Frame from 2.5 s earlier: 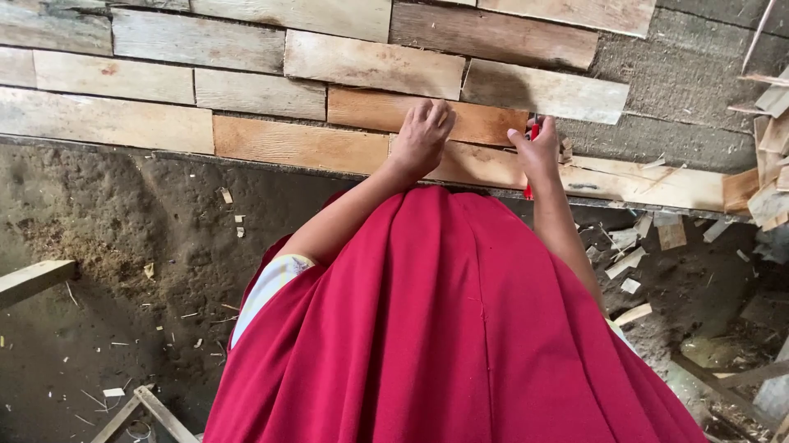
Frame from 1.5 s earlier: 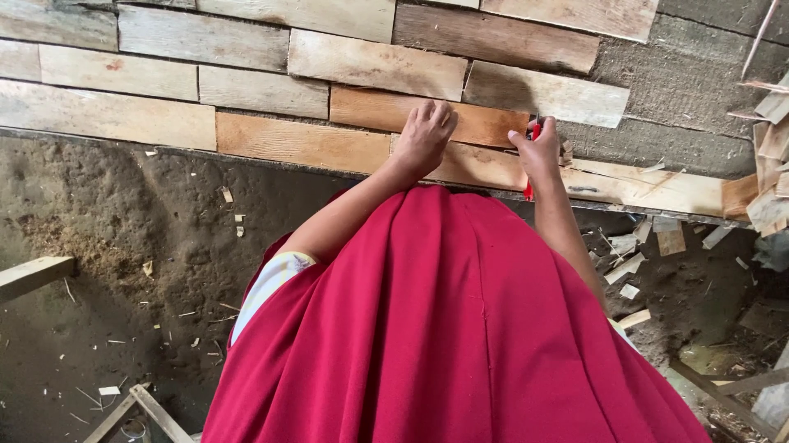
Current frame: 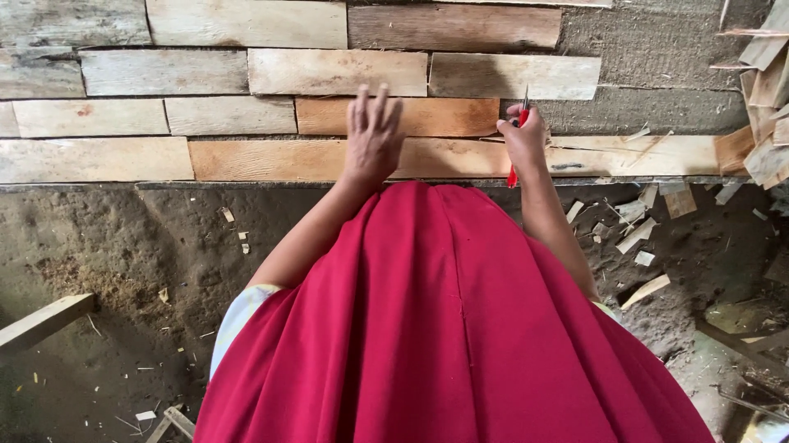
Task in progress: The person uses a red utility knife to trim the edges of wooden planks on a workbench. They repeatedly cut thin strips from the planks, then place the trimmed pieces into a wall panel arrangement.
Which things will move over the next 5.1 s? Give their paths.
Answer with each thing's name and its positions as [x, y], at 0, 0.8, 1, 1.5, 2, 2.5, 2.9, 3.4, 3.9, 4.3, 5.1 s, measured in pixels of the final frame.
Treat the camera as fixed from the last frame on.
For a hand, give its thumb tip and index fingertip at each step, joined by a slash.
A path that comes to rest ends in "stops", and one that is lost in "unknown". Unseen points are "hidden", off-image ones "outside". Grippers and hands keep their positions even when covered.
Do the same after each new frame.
red utility knife: [520, 130] [512, 129] [513, 122] [438, 125] [433, 122] [430, 121] [417, 131] [370, 121] [371, 85] [390, 95] [546, 128]
left hand: [402, 133]/[401, 103] [403, 153]/[400, 118] [403, 149]/[399, 117] [386, 149]/[381, 119] [380, 141]/[375, 113] [374, 138]/[373, 111] [376, 150]/[379, 125] [313, 130]/[294, 85] [311, 97]/[304, 71] [342, 99]/[333, 64] [462, 132]/[457, 116]
right hand: [499, 121]/[511, 112] [486, 123]/[505, 115] [496, 116]/[509, 110] [422, 134]/[431, 113] [419, 130]/[424, 106] [419, 132]/[425, 109] [408, 141]/[415, 120] [360, 130]/[366, 102] [359, 92]/[365, 65] [385, 105]/[390, 86] [535, 138]/[550, 129]

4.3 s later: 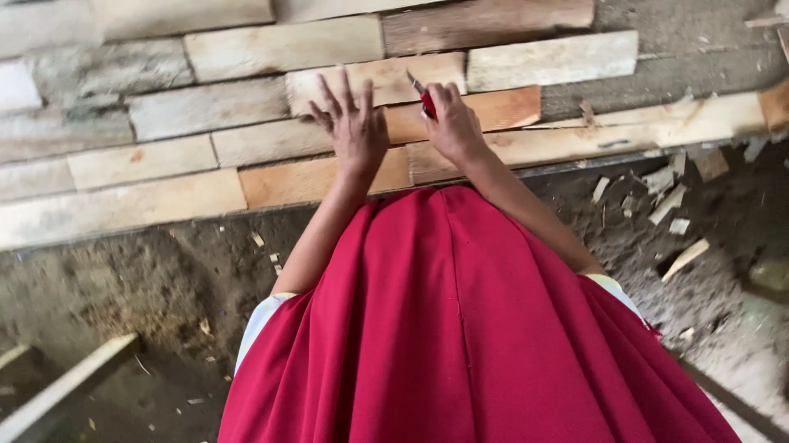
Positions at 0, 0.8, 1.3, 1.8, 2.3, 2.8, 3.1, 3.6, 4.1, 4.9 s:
red utility knife: [428, 102] [580, 111] [650, 72] [565, 73] [560, 68] [558, 87] [559, 89] [671, 69] outside outside
left hand: [381, 113]/[370, 81] [501, 128]/[495, 113] [494, 120]/[488, 94] [490, 124]/[486, 81] [495, 124]/[482, 78] [494, 124]/[484, 81] [521, 106]/[511, 61] [619, 123]/[623, 92] [748, 121]/[750, 96] [785, 9]/outside
right hand: [423, 113]/[428, 93] [570, 122]/[584, 111] [643, 76]/[654, 74] [558, 87]/[560, 43] [561, 84]/[555, 43] [549, 99]/[551, 60] [559, 101]/[559, 67] [663, 76]/[680, 60] outside outside

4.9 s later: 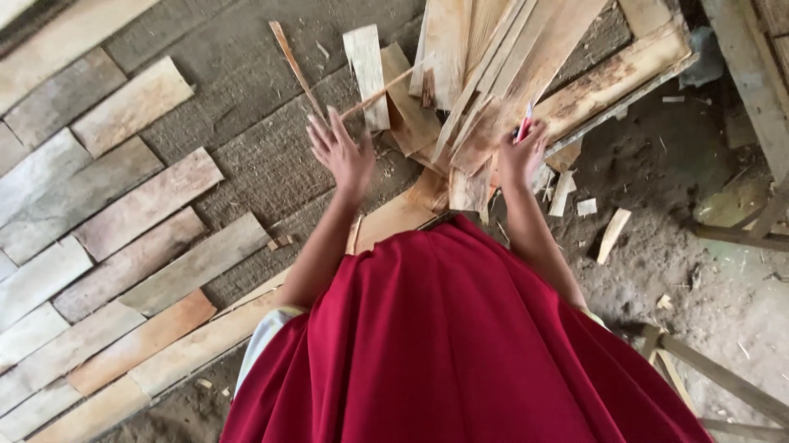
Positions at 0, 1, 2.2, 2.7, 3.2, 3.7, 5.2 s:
red utility knife: [523, 129] [464, 31] [473, 60] [489, 39] [559, 85] [582, 35] [414, 77]
long tan veneer strip with a knot: [536, 68] [536, 68] [536, 68] [536, 68] [545, 57] [541, 45] [294, 89]
short whitish veneer offcut: [366, 76] [424, 66] [420, 75] [401, 81] [410, 92] [410, 92] hidden
wide pale veneer strip: [446, 49] outside [457, 26] [475, 7] stops
bunch of thin pale veneer strips: [491, 68] [491, 68] [491, 68] [491, 68] [505, 57] [491, 71] [557, 2]
left hand: [367, 130]/[327, 105] [425, 133]/[417, 99] [425, 128]/[424, 98] [396, 130]/[384, 98] [471, 137]/[476, 109] [508, 63]/[507, 41] [306, 82]/[313, 77]
right hand: [509, 136]/[528, 122] [445, 58]/[469, 34] [453, 65]/[465, 56] [480, 56]/[482, 43] [545, 84]/[565, 77] [561, 35]/[580, 17] [390, 79]/[383, 69]

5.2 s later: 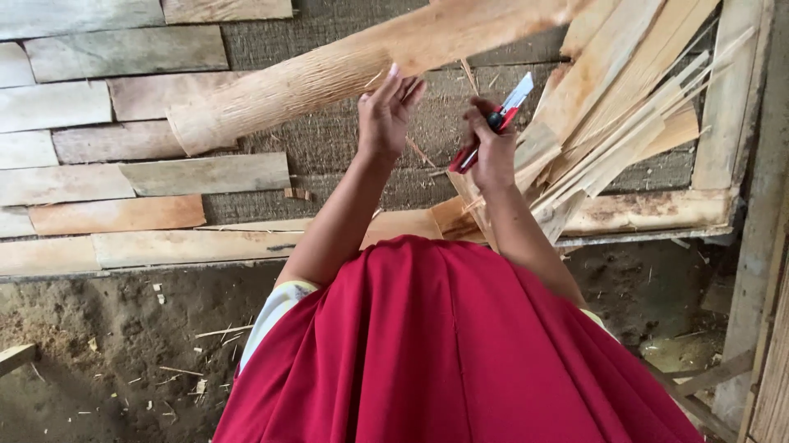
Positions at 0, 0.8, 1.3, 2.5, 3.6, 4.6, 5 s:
red utility knife: [493, 123] [501, 10] [515, 5] [434, 53] [421, 54] [423, 51] [420, 44]
long tan veneer strip with a knot: [376, 64] outside outside [444, 22] [448, 23] [457, 20] [456, 20]
left hand: [401, 76]/[408, 74] outside [377, 17]/outside [396, 65]/[404, 15] [408, 61]/[402, 18] [415, 60]/[402, 20] [407, 57]/[403, 23]
right hand: [472, 113]/[471, 101] outside outside [428, 58]/[438, 55] [411, 66]/[424, 61] [418, 59]/[429, 52] [416, 55]/[428, 48]

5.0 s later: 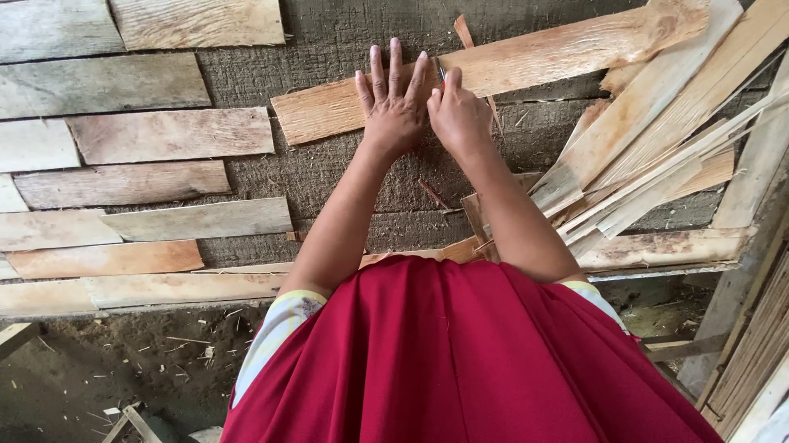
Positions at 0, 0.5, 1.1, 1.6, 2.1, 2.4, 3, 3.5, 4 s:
red utility knife: [443, 76] [440, 72] [443, 99] [445, 125] [530, 124] [538, 117] [534, 194] [484, 73] [447, 30]
long tan veneer strip with a knot: [491, 68] [491, 69] [491, 67] [494, 67] [497, 66] [548, 58] [582, 125] stops
short tan rectangular veneer piece: hidden hidden hidden hidden hidden hidden [355, 101] [352, 51] [332, 9]
left hand: [427, 95]/[424, 53] [421, 97]/[424, 53] [428, 103]/[420, 51] [432, 102]/[419, 51] [431, 98]/[427, 53] [430, 95]/[427, 52] [423, 111]/[418, 59] [424, 84]/[428, 25] [342, 36]/outside
right hand: [437, 90]/[450, 80] [437, 91]/[448, 76] [439, 117]/[448, 111] [443, 146]/[457, 123] [543, 88]/[548, 98] [549, 80]/[566, 85] [551, 157]/[547, 169] [457, 62]/[469, 50] [420, 21]/outside

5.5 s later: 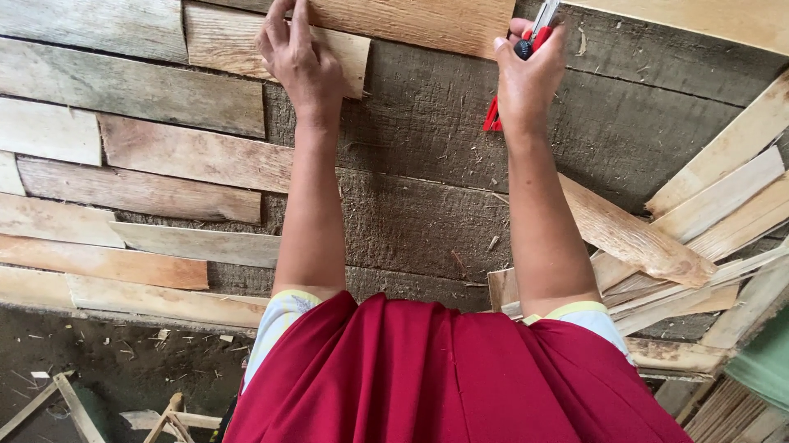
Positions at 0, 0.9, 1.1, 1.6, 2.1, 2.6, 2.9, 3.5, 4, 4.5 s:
red utility knife: [523, 55] [545, 67] [574, 133] [570, 220] [502, 252] [480, 254] [477, 254] [484, 242] [538, 248] [539, 250]
long tan veneer strip with a knot: [623, 231] [623, 231] [623, 231] [606, 228] [558, 229] [530, 237] [528, 232] [517, 198] [524, 184] [492, 186]
short tan rectangular veneer piece: [409, 17] [413, 26] [435, 42] hidden hidden hidden hidden hidden hidden hidden
left hand: [305, 37]/outside [304, 54]/[304, 5] [357, 76]/[367, 44] [496, 211]/[499, 185] [446, 201]/[444, 200] [413, 183]/[414, 191] [413, 184]/[412, 195] [401, 184]/[400, 176] [482, 223]/[486, 179] [477, 229]/[475, 179]
right hand: [498, 38]/[522, 23] [524, 46]/[546, 37] [544, 145]/[562, 136] [549, 238]/[572, 197] [492, 258]/[488, 218] [462, 260]/[470, 218] [460, 260]/[464, 219] [462, 243]/[456, 204] [527, 226]/[539, 225] [536, 232]/[548, 223]

